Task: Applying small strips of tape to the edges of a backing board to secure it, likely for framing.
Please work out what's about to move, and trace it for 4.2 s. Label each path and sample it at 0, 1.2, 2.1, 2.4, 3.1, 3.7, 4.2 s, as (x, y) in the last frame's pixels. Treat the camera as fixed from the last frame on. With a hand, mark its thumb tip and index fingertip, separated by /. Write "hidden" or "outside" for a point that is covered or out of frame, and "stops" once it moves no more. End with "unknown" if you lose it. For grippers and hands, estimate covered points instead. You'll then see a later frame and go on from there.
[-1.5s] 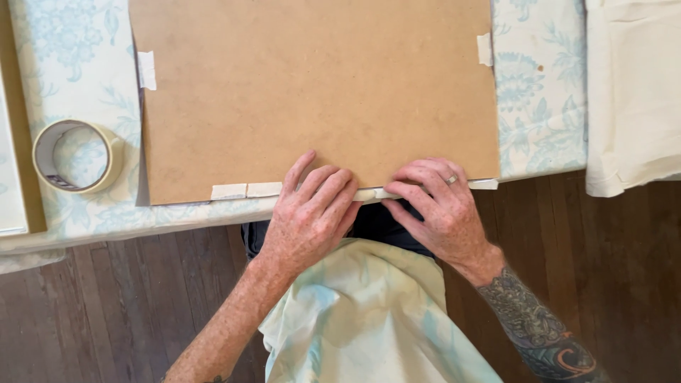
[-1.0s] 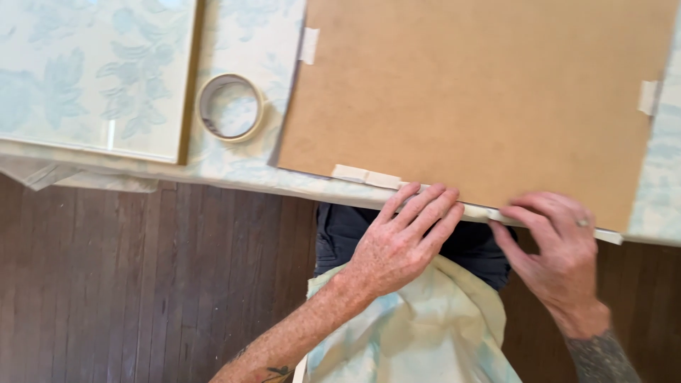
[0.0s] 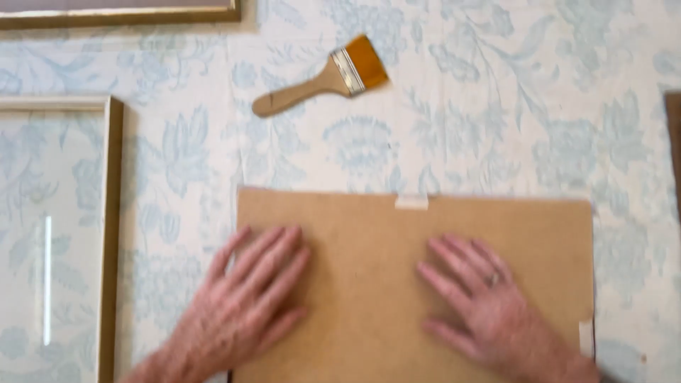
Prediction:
left hand: (311, 305)/(309, 248) (318, 251)/(322, 209) outside outside outside outside outside
right hand: (426, 320)/(426, 260) (427, 277)/(428, 227) outside outside outside outside outside

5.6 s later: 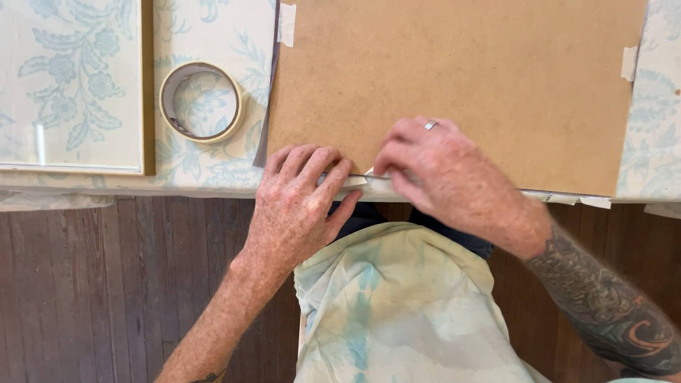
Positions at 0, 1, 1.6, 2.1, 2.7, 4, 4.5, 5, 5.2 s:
short masking tape strip: (376, 172) (376, 175) (377, 177) (376, 182) (388, 182) stops
left hand: (356, 185)/(347, 167) (354, 180)/(347, 166) (349, 175)/(348, 163) (347, 175)/(349, 165) (344, 179)/(355, 176) (276, 153)/(290, 117) (278, 160)/(287, 115) (327, 208)/(329, 130) (337, 210)/(347, 147)
right hand: (385, 174)/(379, 169) (382, 171)/(384, 163) (383, 174)/(387, 171) (395, 184)/(387, 186) (403, 194)/(395, 183) (363, 152)/(352, 92) (372, 136)/(363, 75) outside outside

